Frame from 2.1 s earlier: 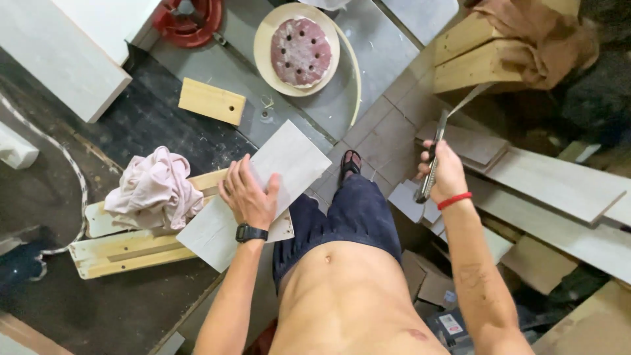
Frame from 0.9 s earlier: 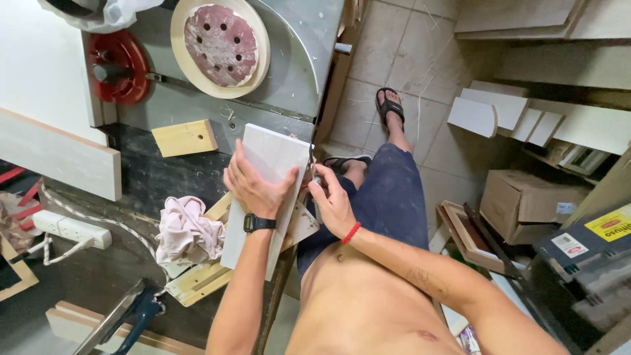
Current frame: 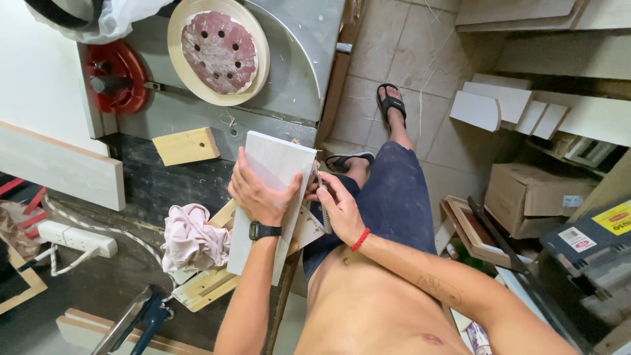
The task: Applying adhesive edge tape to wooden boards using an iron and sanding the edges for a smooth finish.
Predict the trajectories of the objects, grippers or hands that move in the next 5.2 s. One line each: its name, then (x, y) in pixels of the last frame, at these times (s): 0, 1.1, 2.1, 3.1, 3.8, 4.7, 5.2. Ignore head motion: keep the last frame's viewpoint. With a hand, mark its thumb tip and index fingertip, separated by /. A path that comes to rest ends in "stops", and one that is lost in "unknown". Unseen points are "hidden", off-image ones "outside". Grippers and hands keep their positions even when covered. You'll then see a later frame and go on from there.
light grey wooden board: (270, 205) (269, 205) (268, 208) (264, 220) (261, 216) (239, 261) (240, 251)
utility knife: (323, 200) (323, 200) (343, 161) (330, 145) (419, 119) (390, 132) (352, 145)
left hand: (308, 174)/(240, 148) (307, 175)/(240, 148) (306, 176)/(240, 150) (292, 173)/(241, 154) (281, 189)/(248, 179) (266, 212)/(254, 218) (267, 205)/(248, 209)
right hand: (322, 189)/(317, 170) (322, 189)/(317, 170) (332, 165)/(330, 155) (315, 159)/(317, 159) (398, 124)/(397, 120) (371, 132)/(370, 131) (340, 166)/(336, 148)

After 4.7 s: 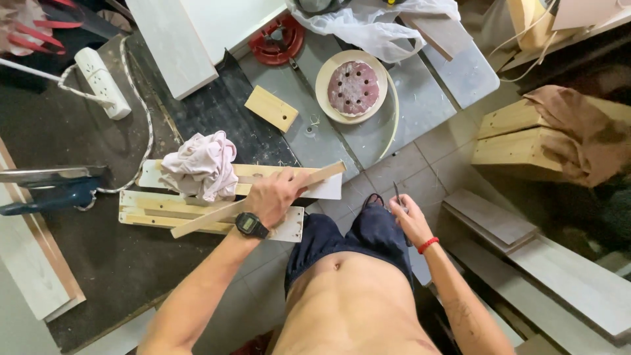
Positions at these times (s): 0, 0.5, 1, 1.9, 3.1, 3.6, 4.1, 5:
light grey wooden board: (259, 200) (265, 195) (265, 196) (265, 195) (264, 193) (263, 194) (263, 195) (278, 207)
utility knife: (402, 212) (393, 194) (393, 161) (392, 155) (390, 156) (392, 154) (388, 136) (394, 209)
left hand: (308, 186)/(299, 183) (311, 183)/(301, 174) (312, 185)/(297, 177) (309, 182)/(298, 179) (307, 183)/(298, 176) (308, 184)/(298, 179) (307, 185)/(298, 180) (314, 215)/(334, 203)
right hand: (393, 202)/(390, 202) (376, 200)/(380, 189) (358, 172)/(363, 165) (358, 165)/(361, 159) (355, 178)/(362, 162) (352, 173)/(361, 162) (359, 145)/(368, 135) (388, 209)/(388, 202)

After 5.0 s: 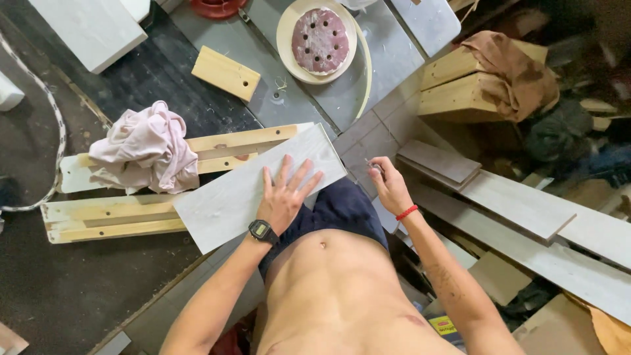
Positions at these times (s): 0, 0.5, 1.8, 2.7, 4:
light grey wooden board: (260, 188) (259, 183) (250, 179) (247, 181) (220, 201)
utility knife: (378, 170) (379, 178) (354, 129) (430, 95) (199, 107)
thin edge tape offcut: hidden hidden (317, 140) (476, 80) (261, 89)
left hand: (300, 190)/(322, 173) (305, 198)/(275, 147) (270, 162)/(255, 139) (269, 162)/(254, 139) (206, 251)/(192, 241)
right hand: (373, 170)/(370, 164) (355, 188)/(359, 176) (327, 143)/(331, 134) (445, 71)/(433, 64) (198, 122)/(201, 104)

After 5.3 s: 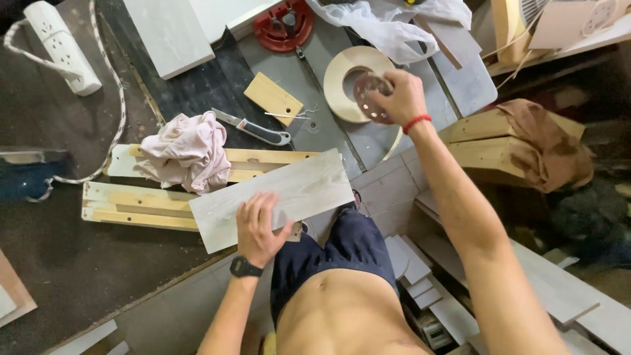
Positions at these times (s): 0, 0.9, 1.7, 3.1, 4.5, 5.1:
light grey wooden board: (273, 200) (273, 194) (276, 191) (277, 197) (282, 187) (276, 188)
round sanding disc: (375, 98) (354, 186) (355, 182) (347, 170) (361, 194) (357, 183)
left hand: (293, 220)/(276, 196) (301, 221)/(282, 167) (302, 222)/(285, 166) (302, 225)/(286, 167) (305, 216)/(278, 162) (300, 218)/(278, 163)
right hand: (371, 96)/(383, 91) (344, 196)/(340, 170) (347, 194)/(342, 167) (342, 179)/(337, 155) (350, 202)/(342, 178) (346, 194)/(335, 171)

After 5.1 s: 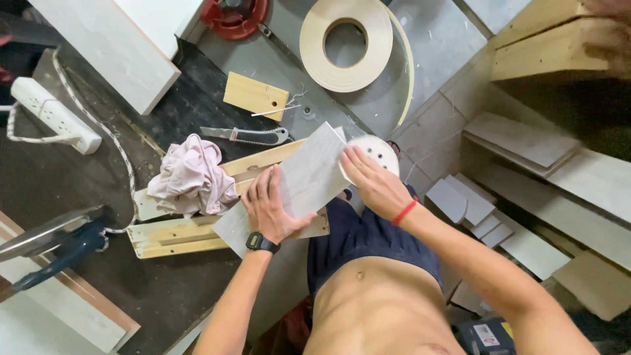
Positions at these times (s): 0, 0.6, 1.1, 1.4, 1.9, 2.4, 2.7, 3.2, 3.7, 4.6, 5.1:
light grey wooden board: (284, 191) (290, 197) (291, 196) (291, 196) (282, 202) (278, 203) (279, 202) (288, 199) (292, 199) (292, 201) (281, 207)
round sanding disc: (370, 162) (438, 189) (453, 184) (397, 182) (372, 174) (368, 184) (371, 187) (373, 203) (440, 198) (415, 168) (390, 166)
left hand: (317, 216)/(276, 168) (339, 182)/(286, 150) (394, 242)/(403, 221) (320, 183)/(291, 155) (320, 197)/(287, 158) (318, 194)/(286, 155) (319, 194)/(287, 155) (323, 195)/(289, 155) (372, 176)/(366, 172) (332, 206)/(281, 165) (322, 202)/(287, 171)
right hand: (360, 179)/(339, 158) (440, 202)/(438, 179) (449, 190)/(445, 168) (393, 188)/(390, 167) (370, 179)/(367, 161) (372, 180)/(368, 174) (371, 184)/(368, 180) (375, 195)/(371, 191) (446, 195)/(438, 186) (424, 173)/(408, 149) (399, 173)/(385, 149)

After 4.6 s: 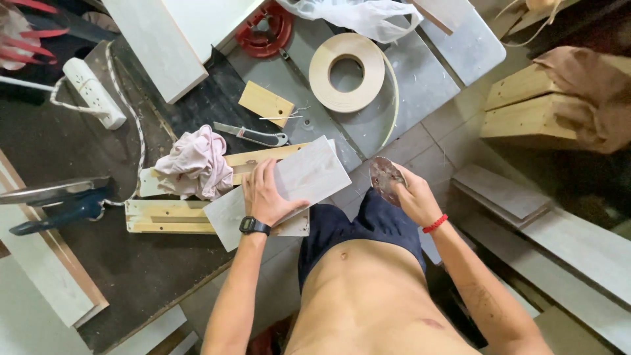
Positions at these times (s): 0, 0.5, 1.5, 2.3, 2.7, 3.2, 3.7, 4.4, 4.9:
light grey wooden board: (278, 193) (268, 198) (248, 209) (247, 207) (246, 210) (248, 209) (247, 209) (246, 212) (243, 214)
round sanding disc: (387, 180) (367, 175) (301, 137) (298, 128) (296, 134) (299, 134) (299, 107) (301, 140) (299, 144)
left hand: (312, 203)/(274, 161) (305, 199)/(279, 168) (278, 184)/(267, 182) (277, 183)/(265, 183) (278, 184)/(266, 184) (280, 183)/(268, 184) (277, 185)/(264, 187) stops
right hand: (393, 185)/(383, 164) (373, 182)/(364, 161) (307, 156)/(285, 130) (311, 144)/(292, 118) (291, 149)/(274, 129) (296, 147)/(278, 131) (313, 126)/(294, 103) (302, 153)/(283, 137) (295, 163)/(274, 146)

